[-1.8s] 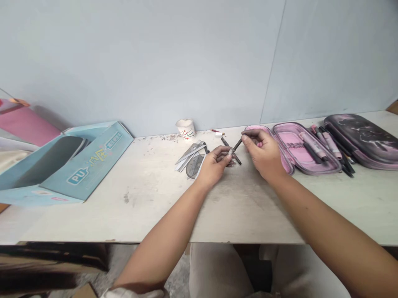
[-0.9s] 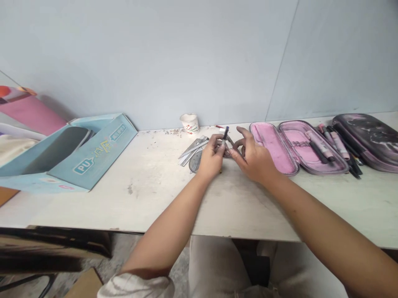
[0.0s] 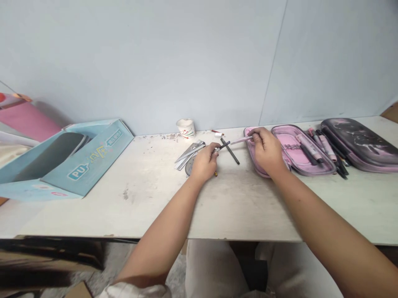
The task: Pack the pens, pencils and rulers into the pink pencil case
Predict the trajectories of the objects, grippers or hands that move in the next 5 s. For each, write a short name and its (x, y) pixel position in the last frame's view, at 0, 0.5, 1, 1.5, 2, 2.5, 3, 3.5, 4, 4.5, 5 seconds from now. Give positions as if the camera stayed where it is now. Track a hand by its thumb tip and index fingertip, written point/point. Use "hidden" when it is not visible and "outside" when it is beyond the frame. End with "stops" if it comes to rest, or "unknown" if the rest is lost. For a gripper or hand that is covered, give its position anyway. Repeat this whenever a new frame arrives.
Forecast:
pink and grey pen: (234, 142) (233, 151) (227, 150) (230, 150) (229, 150) (228, 150) (214, 141) (231, 153) (238, 148) (260, 133) (279, 142)
left hand: (216, 154)/(222, 148) (221, 157)/(222, 148) (219, 155)/(222, 150) (221, 154)/(223, 151) (218, 154)/(221, 151) (217, 154)/(220, 151) (219, 143)/(223, 141) (231, 160)/(228, 162) (238, 162)/(236, 170) (261, 146)/(263, 145) (304, 157)/(298, 151)
right hand: (255, 137)/(247, 137) (243, 142)/(244, 149) (240, 145)/(240, 150) (240, 148)/(238, 146) (240, 145)/(239, 151) (239, 149)/(236, 149) (230, 149)/(227, 153) (257, 134)/(260, 131) (243, 138)/(240, 137) (262, 135)/(258, 139) (299, 144)/(303, 143)

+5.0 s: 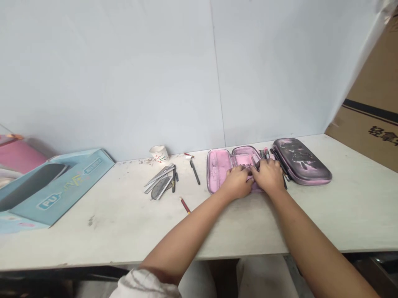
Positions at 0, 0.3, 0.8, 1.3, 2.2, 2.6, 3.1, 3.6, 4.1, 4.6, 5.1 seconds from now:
pink and grey pen: (225, 167) (236, 170) (251, 175) stops
red pencil with yellow end: (186, 206) (186, 206) (186, 206) (186, 206) (186, 206) (186, 206) (186, 206) (186, 193) (216, 163) (207, 167) (203, 178)
small white pencil sharpener: (188, 157) (188, 157) (188, 157) (188, 157) (188, 157) (188, 157) (188, 157) (188, 157) (189, 159) (191, 167) (189, 180)
small dark blue pen-like tube: (177, 176) (177, 176) (177, 176) (177, 175) (256, 172) hidden hidden hidden hidden hidden hidden
left hand: (254, 179)/(252, 173) (218, 173)/(225, 170) (170, 184)/(175, 181) (176, 179)/(178, 181) (255, 173)/(254, 163) (237, 174)/(241, 171) (173, 186)/(180, 185) (179, 193)/(185, 194) (186, 161)/(189, 157) (188, 166)/(193, 168) (183, 174)/(191, 182)
right hand: (253, 166)/(258, 165) (253, 169)/(257, 166) (185, 179)/(189, 177) (178, 181)/(184, 178) (260, 169)/(260, 168) (257, 171)/(261, 171) (207, 193)/(213, 191) (192, 193)/(197, 192) (223, 167)/(218, 162) (215, 171)/(211, 167) (210, 181)/(205, 177)

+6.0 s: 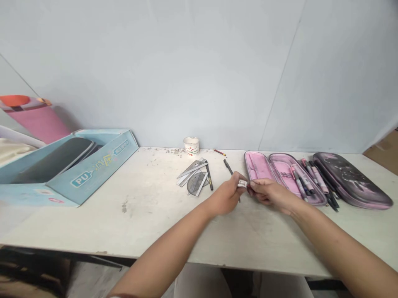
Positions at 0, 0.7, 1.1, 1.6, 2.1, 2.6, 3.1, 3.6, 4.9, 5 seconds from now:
red pencil with yellow end: (252, 186) (252, 189) (243, 178) (240, 176) (237, 171) (240, 172) (245, 175) (237, 166) (289, 182) (289, 182)
small white pencil sharpener: (243, 184) (243, 184) (233, 176) (231, 175) (227, 173) (229, 172) (227, 170) (223, 167) (178, 167) (166, 173)
left hand: (245, 187)/(246, 184) (246, 189)/(246, 185) (241, 179)/(238, 180) (239, 175)/(235, 178) (236, 173)/(233, 174) (237, 172)/(234, 171) (233, 171)/(230, 169) (229, 167)/(227, 166) (184, 168)/(182, 167) (173, 173)/(170, 172)
right hand: (248, 182)/(252, 195) (249, 182)/(253, 195) (243, 183)/(245, 191) (247, 184)/(244, 184) (239, 176)/(239, 182) (246, 177)/(241, 174) (245, 173)/(245, 182) (240, 174)/(236, 157) (210, 152)/(212, 150) (201, 150)/(201, 144)

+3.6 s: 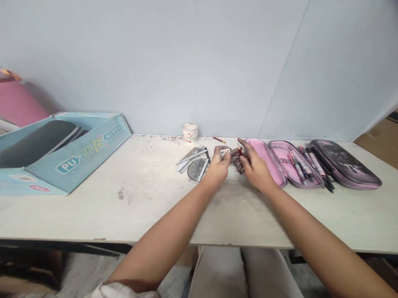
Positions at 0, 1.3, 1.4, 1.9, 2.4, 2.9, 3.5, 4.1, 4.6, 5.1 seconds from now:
red pencil with yellow end: (238, 151) (287, 166) stops
small white pencil sharpener: (225, 151) (178, 153) (164, 159) (105, 135) (123, 145) (140, 154) (243, 139) (276, 139) (281, 144) (281, 144)
white paper cup: (190, 132) (190, 132) (190, 132) (149, 160) (149, 163) (181, 140) (183, 133) stops
left hand: (231, 151)/(228, 151) (183, 153)/(181, 153) (171, 158)/(168, 158) (112, 140)/(114, 139) (132, 158)/(135, 154) (142, 158)/(147, 153) (243, 143)/(247, 137) (272, 144)/(274, 140) (218, 141)/(220, 137) (222, 138)/(222, 142)
right hand: (242, 158)/(237, 142) (210, 139)/(211, 137) (199, 136)/(199, 130) (157, 159)/(162, 158) (155, 164)/(157, 164) (182, 138)/(184, 137) (247, 143)/(245, 139) (284, 139)/(279, 140) (227, 136)/(228, 138) (226, 142)/(227, 141)

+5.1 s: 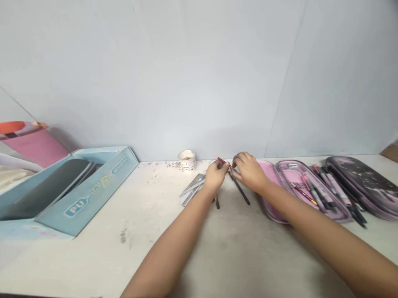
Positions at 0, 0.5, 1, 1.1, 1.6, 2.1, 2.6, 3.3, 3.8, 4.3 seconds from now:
short red pencil: (224, 163) (303, 169) (307, 180) (306, 184) (306, 184) (306, 184) (306, 184) (306, 184) hidden hidden
black pen: (239, 187) (239, 187) (239, 187) (239, 187) (239, 187) (248, 183) (274, 172) (262, 188) (268, 188) (271, 182)
left hand: (228, 163)/(229, 167) (305, 185)/(305, 181) (294, 187)/(294, 181) (276, 186)/(276, 180) (241, 190)/(243, 184) (242, 190)/(243, 184) (249, 189)/(247, 187) (257, 199)/(254, 185) (245, 208)/(244, 175) (245, 189)/(239, 173)
right hand: (232, 167)/(234, 166) (313, 180)/(312, 179) (317, 180)/(314, 180) (314, 180)/(311, 181) (281, 191)/(279, 189) (258, 182)/(256, 180) (296, 179)/(292, 181) (282, 190)/(277, 189) (288, 186)/(282, 185) (291, 183)/(284, 181)

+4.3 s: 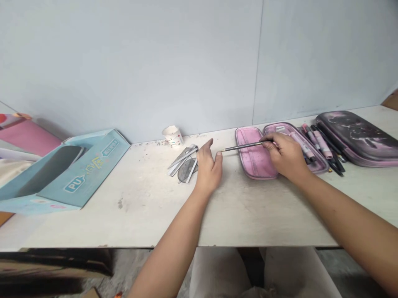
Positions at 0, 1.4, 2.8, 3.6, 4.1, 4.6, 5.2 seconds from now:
black pen: (246, 146) (265, 143) (279, 152) hidden hidden hidden hidden
black mechanical pencil with yellow band: (199, 159) (199, 159) (201, 147) (289, 144) (286, 151) stops
left hand: (220, 155)/(215, 141) (244, 155)/(248, 148) (209, 157)/(210, 159) (282, 149)/(285, 145) (240, 152)/(242, 147) (177, 163)/(167, 163) (178, 161)/(180, 159)
right hand: (264, 144)/(259, 144) (278, 148)/(277, 146) (214, 163)/(218, 162) (290, 151)/(290, 146) (294, 154)/(294, 152) (200, 165)/(203, 165) (186, 159)/(191, 160)

